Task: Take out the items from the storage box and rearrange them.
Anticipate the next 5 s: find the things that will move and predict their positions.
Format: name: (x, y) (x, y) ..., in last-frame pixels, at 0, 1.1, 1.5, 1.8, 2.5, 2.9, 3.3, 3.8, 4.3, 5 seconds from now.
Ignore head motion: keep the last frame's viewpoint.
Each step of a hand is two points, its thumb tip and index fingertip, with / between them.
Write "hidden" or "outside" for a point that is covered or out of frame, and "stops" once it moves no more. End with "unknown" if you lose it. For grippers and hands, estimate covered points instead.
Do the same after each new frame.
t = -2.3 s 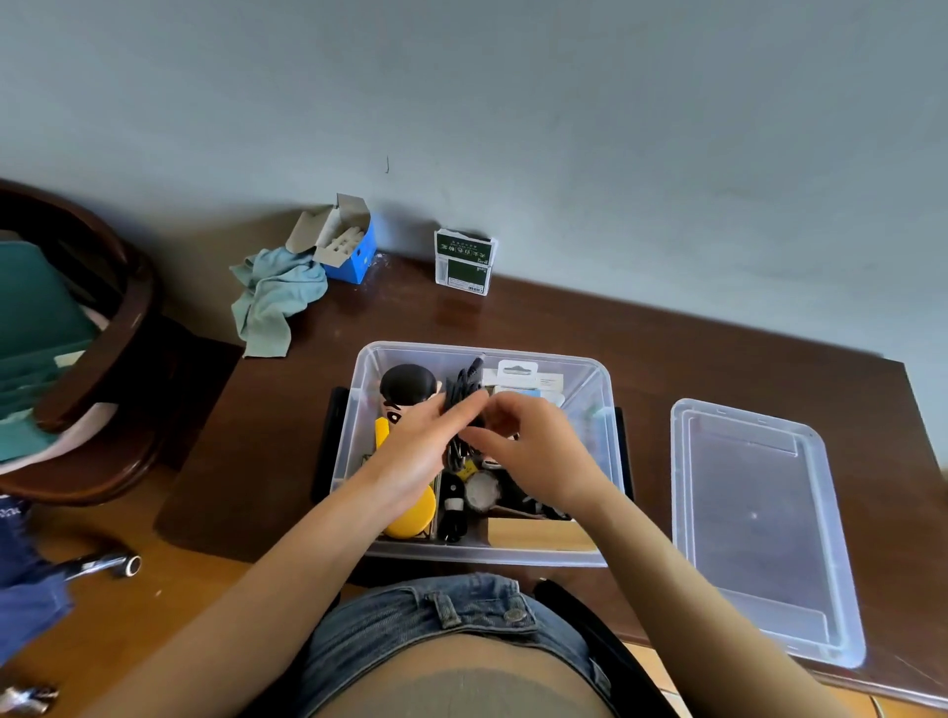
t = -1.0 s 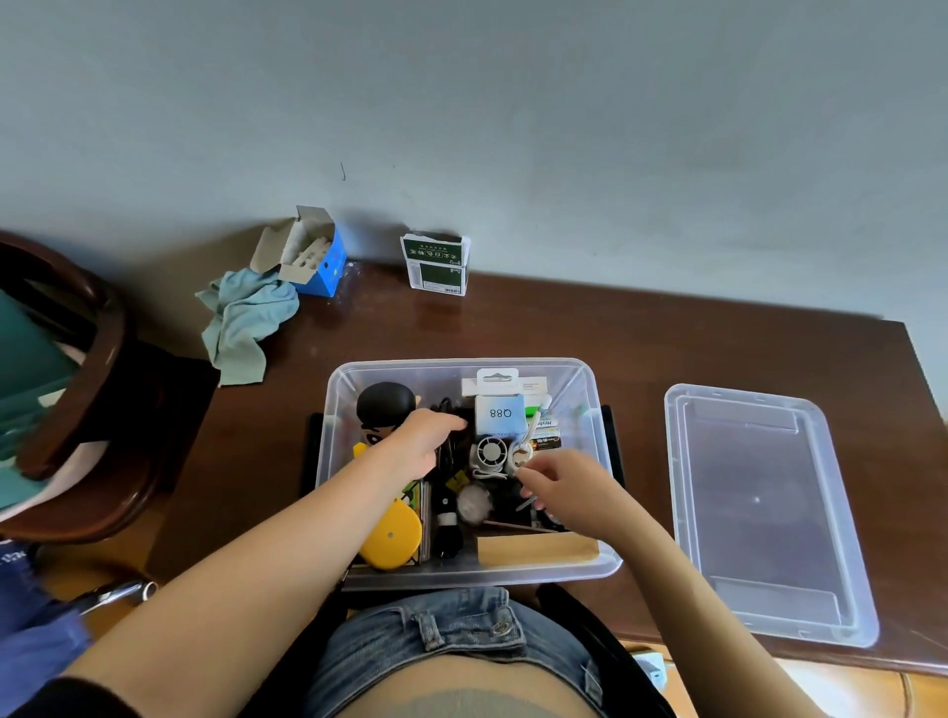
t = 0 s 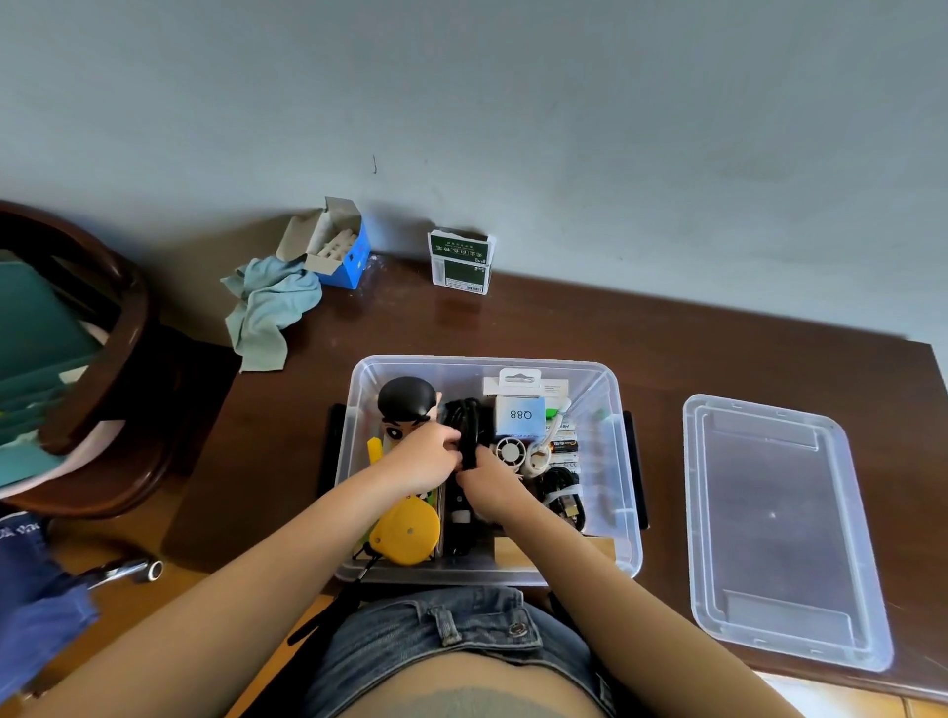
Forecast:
large black cable bundle: (464, 431) (440, 448) stops
small coiled black cable with white tie: (560, 497) (563, 515) (569, 515) (564, 455) (412, 424) (409, 421) (399, 407) (404, 424) (408, 429) (419, 412)
black cable bundle with white band: (459, 520) (459, 520) (459, 520) (459, 520) (459, 520) (459, 520) (459, 520) (457, 520) (457, 529) (495, 489)
small round clear container: (489, 503) (489, 503) (489, 503) (489, 503) (487, 502) (515, 502) (558, 471) stops
left hand: (457, 446)/(463, 429) (443, 478)/(452, 475) (438, 472)/(453, 460) (497, 461)/(499, 424) (428, 433)/(434, 418) (423, 429)/(429, 413) (410, 417)/(402, 386) (417, 433)/(420, 406) (422, 439)/(427, 416) (436, 423)/(435, 412)
right hand: (464, 477)/(460, 460) (559, 486)/(564, 487) (575, 477)/(567, 458) (562, 443)/(560, 439) (498, 492)/(526, 498) (520, 489)/(544, 496) (592, 457)/(574, 454) (460, 510)/(451, 495) (458, 520)/(468, 522) (495, 489)/(519, 472)

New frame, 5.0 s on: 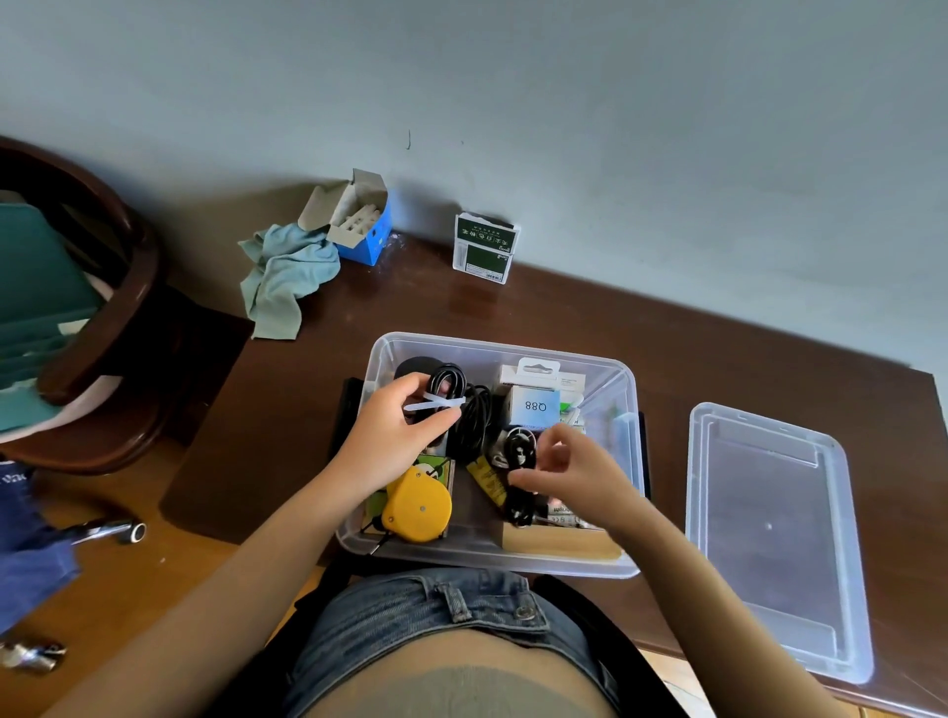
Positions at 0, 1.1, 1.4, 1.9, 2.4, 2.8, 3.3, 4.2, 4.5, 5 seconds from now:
small coiled black cable with white tie: (441, 392) (466, 409) (460, 410) (462, 415) (501, 438) (481, 483) (465, 487) (464, 510) (469, 497) (469, 496)
black cable bundle with white band: (518, 474) (486, 512) (479, 516) (470, 518) stops
left hand: (457, 405)/(456, 393) (477, 431)/(479, 385) (471, 430)/(466, 381) (470, 426)/(469, 380) (482, 439)/(489, 412) (428, 384)/(457, 390) (437, 397)/(471, 406) (469, 482)/(472, 461) (465, 484)/(462, 465) (459, 480)/(463, 466)
right hand: (509, 475)/(535, 461) (488, 482)/(485, 471) (481, 487)/(484, 481) (498, 473)/(500, 479) (510, 446)/(515, 437) (488, 478)/(480, 461) (474, 477)/(456, 454) (477, 478)/(475, 476) (478, 519)/(468, 473) (468, 511)/(467, 460)

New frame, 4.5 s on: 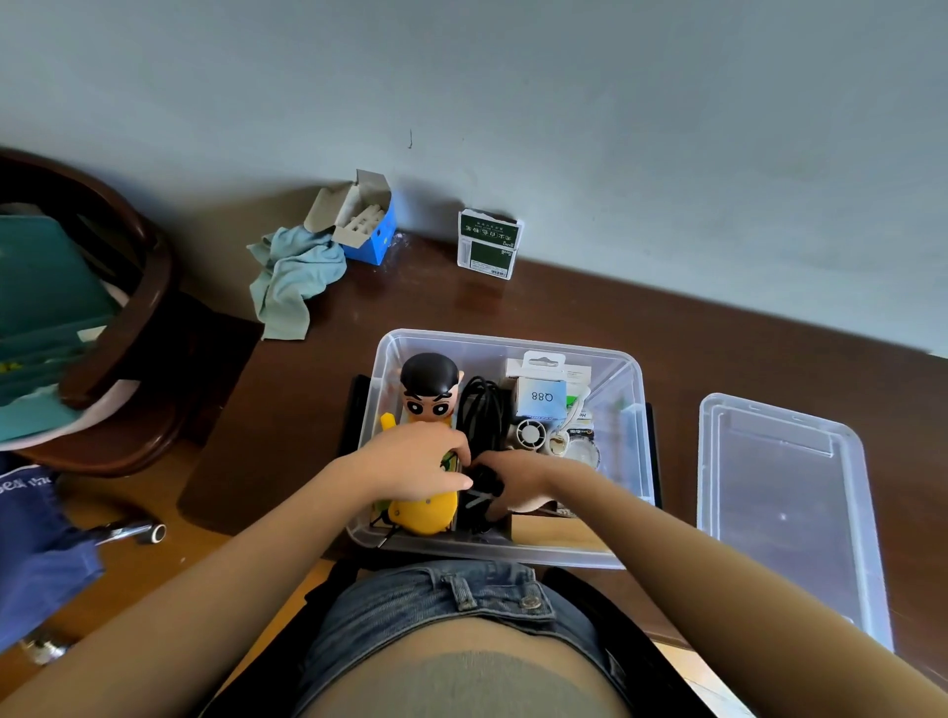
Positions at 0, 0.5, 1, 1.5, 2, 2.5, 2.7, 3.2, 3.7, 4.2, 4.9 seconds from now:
yellow glue tube with red cap: (504, 480) (504, 480) (504, 480) (504, 480) (504, 480) (504, 480) (504, 480) (504, 480) (497, 461) (499, 462) (505, 465)
left hand: (472, 477)/(470, 460) (467, 474)/(471, 461) (460, 459)/(472, 459) (463, 460)/(472, 460) (479, 458)/(488, 474) (544, 438)/(528, 407) (540, 436)/(539, 405) (507, 442)/(504, 426) (458, 418)/(462, 430) (466, 424)/(472, 430) (462, 422)/(475, 425)
right hand: (487, 513)/(476, 468) (477, 505)/(475, 455) (475, 502)/(478, 461) (501, 484)/(492, 480) (560, 474)/(548, 484) (546, 451)/(560, 449) (551, 450)/(559, 435) (540, 487)/(541, 497) (510, 496)/(509, 496) (497, 496)/(522, 493) (524, 479)/(533, 495)

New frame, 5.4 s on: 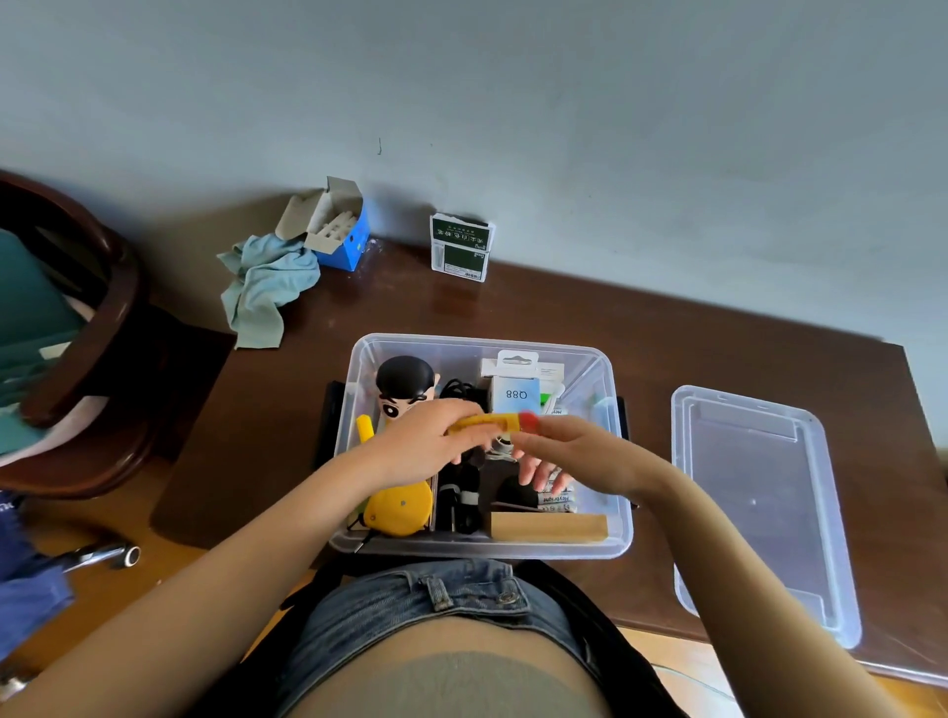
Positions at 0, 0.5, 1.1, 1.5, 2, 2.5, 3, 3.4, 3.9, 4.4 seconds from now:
small round clear container: hidden hidden (553, 459) (511, 474) (471, 449) (515, 463) (519, 469) (522, 473) hidden hidden
yellow glue tube with red cap: (496, 423) (409, 386) (404, 436) (390, 428) stops
left hand: (502, 424)/(490, 442) (386, 383)/(390, 386) (410, 403)/(424, 400) (505, 476)/(515, 437) (479, 436)/(471, 430) (506, 459)/(498, 446) (509, 459)/(501, 451) (482, 479)/(501, 462) (486, 471)/(505, 457) (400, 478)/(408, 453)
right hand: (511, 434)/(514, 465) (562, 457)/(551, 430) (552, 470)/(557, 455) (517, 466)/(517, 479) (547, 467)/(540, 470) (547, 486)/(540, 488) (547, 497)/(541, 510) (547, 494)/(548, 507) (549, 482)/(545, 495) (453, 474)/(453, 467)

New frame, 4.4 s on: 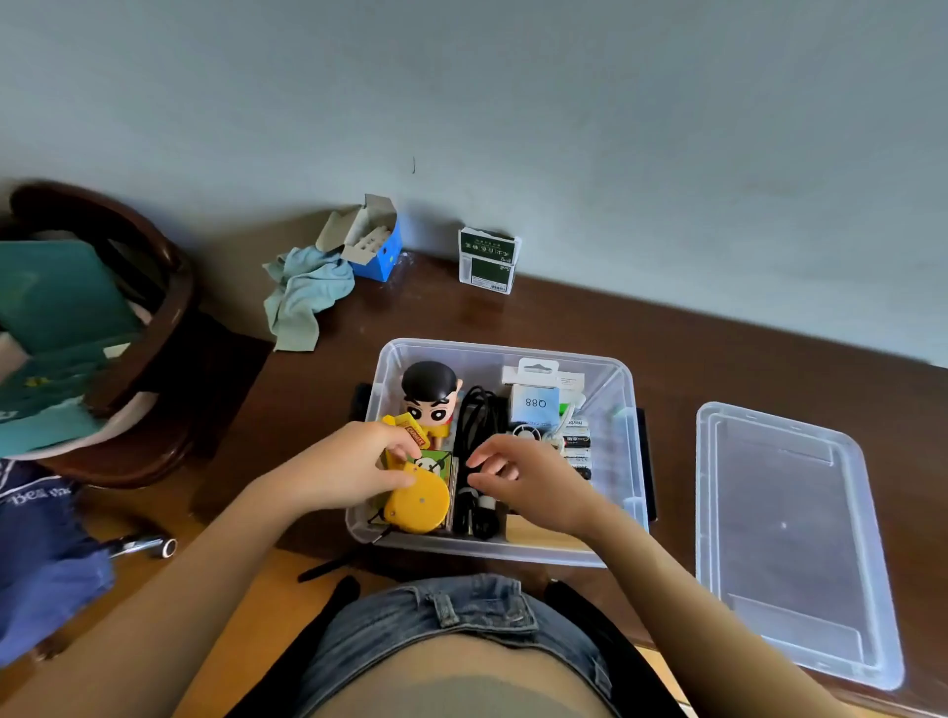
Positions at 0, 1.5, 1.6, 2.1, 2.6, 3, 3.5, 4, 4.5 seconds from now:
yellow tape measure: (416, 500) (540, 480) (536, 479) (527, 475) (532, 481) (520, 481) (509, 452) (461, 402) (462, 416)
left hand: (419, 476)/(427, 452) (468, 501)/(474, 502) (474, 499)/(477, 501) (476, 496)/(481, 491) (476, 496)/(485, 492) (476, 498)/(479, 497) (521, 492)/(520, 428) (491, 436)/(467, 377) (492, 446)/(467, 389)
right hand: (469, 473)/(469, 467) (546, 471)/(551, 488) (541, 473)/(551, 487) (533, 472)/(535, 483) (538, 481)/(560, 492) (525, 484)/(552, 493) (509, 451)/(522, 477) (550, 482)/(562, 477) (526, 468)/(554, 477)

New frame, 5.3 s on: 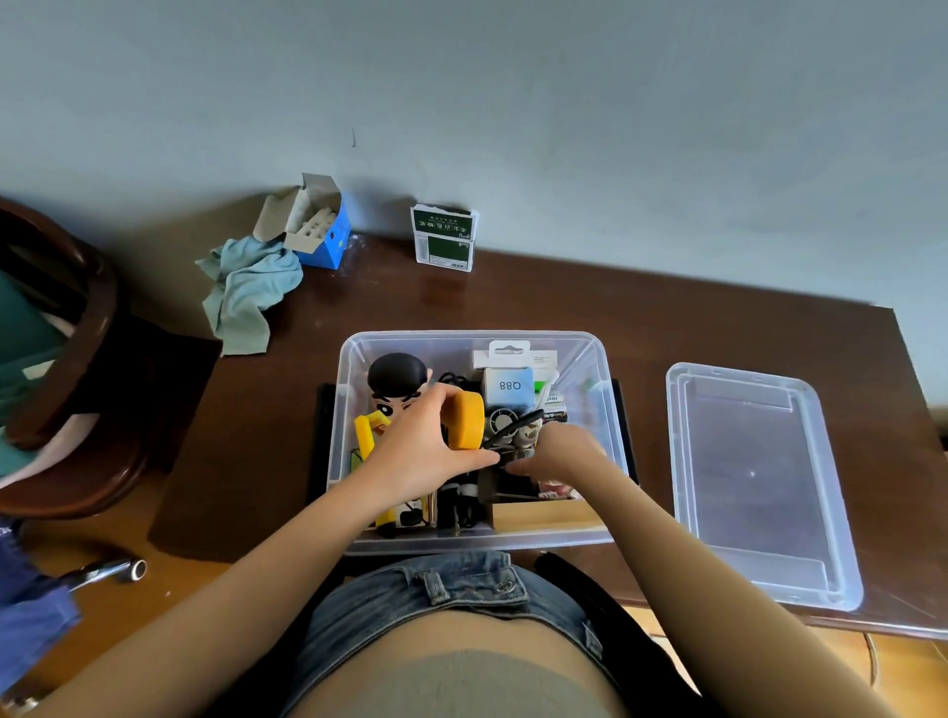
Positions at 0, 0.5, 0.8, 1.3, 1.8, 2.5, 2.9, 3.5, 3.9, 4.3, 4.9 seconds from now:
yellow tape measure: (464, 420) (517, 441) (552, 443) (518, 469) (507, 474) (496, 474) (499, 479) (500, 486) (499, 489) (501, 490) (494, 480)
left hand: (498, 449)/(467, 389) (549, 479)/(521, 402) (539, 507)/(517, 482) (521, 542)/(510, 502) (447, 461)/(464, 471) (451, 484)/(461, 474) (450, 492)/(469, 474) (450, 471)/(471, 455) (447, 472)/(478, 449) (449, 473)/(481, 444) (449, 472)/(469, 449)
right hand: (510, 461)/(547, 474) (516, 435)/(523, 445) (551, 436)/(563, 446) (527, 468)/(554, 480) (519, 466)/(530, 475) (495, 463)/(517, 478) (494, 461)/(522, 480) (493, 471)/(512, 479) (494, 474)/(514, 478) (494, 477)/(504, 472) (496, 494)/(515, 503)

